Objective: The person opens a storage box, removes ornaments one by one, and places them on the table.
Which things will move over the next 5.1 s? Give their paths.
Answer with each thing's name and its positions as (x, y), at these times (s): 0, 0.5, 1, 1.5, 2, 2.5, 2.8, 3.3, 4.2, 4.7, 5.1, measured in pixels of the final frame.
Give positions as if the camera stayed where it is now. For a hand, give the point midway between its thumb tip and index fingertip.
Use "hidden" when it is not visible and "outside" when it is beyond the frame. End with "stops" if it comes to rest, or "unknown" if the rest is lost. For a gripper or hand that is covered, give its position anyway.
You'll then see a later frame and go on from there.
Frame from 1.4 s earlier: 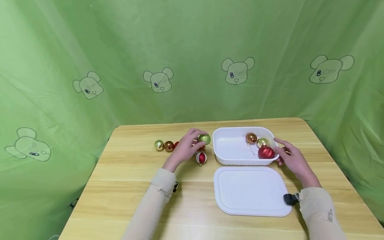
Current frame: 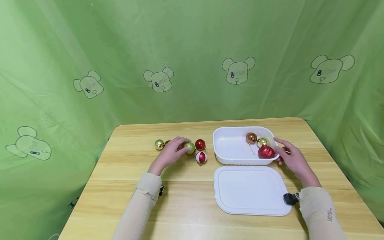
green glitter ornament: (189, 147) (189, 151) (190, 155) (190, 157) stops
left hand: (200, 144) (200, 148) (201, 151) (202, 153) (202, 153) (202, 153) (201, 152) (205, 145) (257, 145) (278, 151) (277, 150)

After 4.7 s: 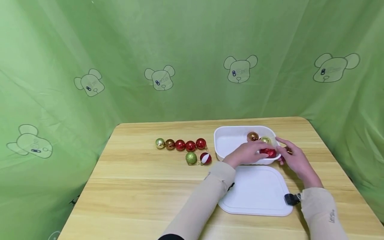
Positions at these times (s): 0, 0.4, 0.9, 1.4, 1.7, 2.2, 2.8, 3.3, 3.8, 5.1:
large red ribbed ornament: (268, 153) (267, 153) (265, 153) (262, 153) (263, 151) (262, 146) (240, 136) (222, 134) (201, 137) (181, 152)
left hand: (279, 151) (279, 150) (277, 152) (276, 152) (276, 149) (275, 144) (252, 135) (233, 132) (213, 134) (193, 149)

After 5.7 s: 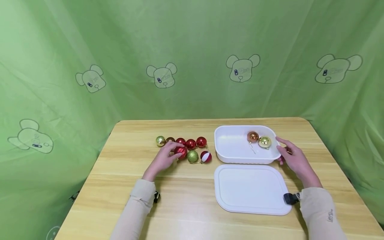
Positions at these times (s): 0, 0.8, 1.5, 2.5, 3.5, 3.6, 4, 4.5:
left hand: (193, 150) (191, 150) (190, 149) (243, 137) (266, 141) (265, 140) (260, 143) (260, 143)

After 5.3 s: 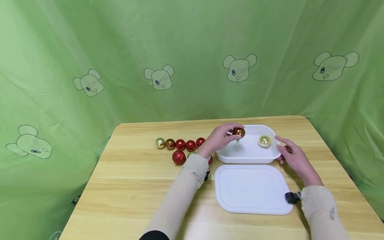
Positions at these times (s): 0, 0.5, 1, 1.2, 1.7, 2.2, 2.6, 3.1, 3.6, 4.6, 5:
shiny bronze ornament: (239, 133) (227, 134) (205, 134) (197, 135) (174, 141) (164, 147) (164, 151) (165, 152) (165, 154) stops
left hand: (251, 132) (239, 134) (217, 134) (208, 135) (186, 141) (177, 147) (176, 149) (177, 149) (176, 151) (178, 150) (178, 148)

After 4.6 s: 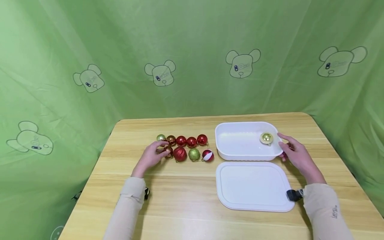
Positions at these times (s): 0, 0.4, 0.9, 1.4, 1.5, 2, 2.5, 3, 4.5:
shiny gold ornament: (266, 138) (266, 138) (266, 138) (266, 138) (266, 138) (266, 138) (267, 141) (266, 141) (240, 131)
left hand: (179, 147) (179, 145) (204, 135) (248, 134) (253, 134) (271, 136) (278, 142) (278, 142) (252, 132)

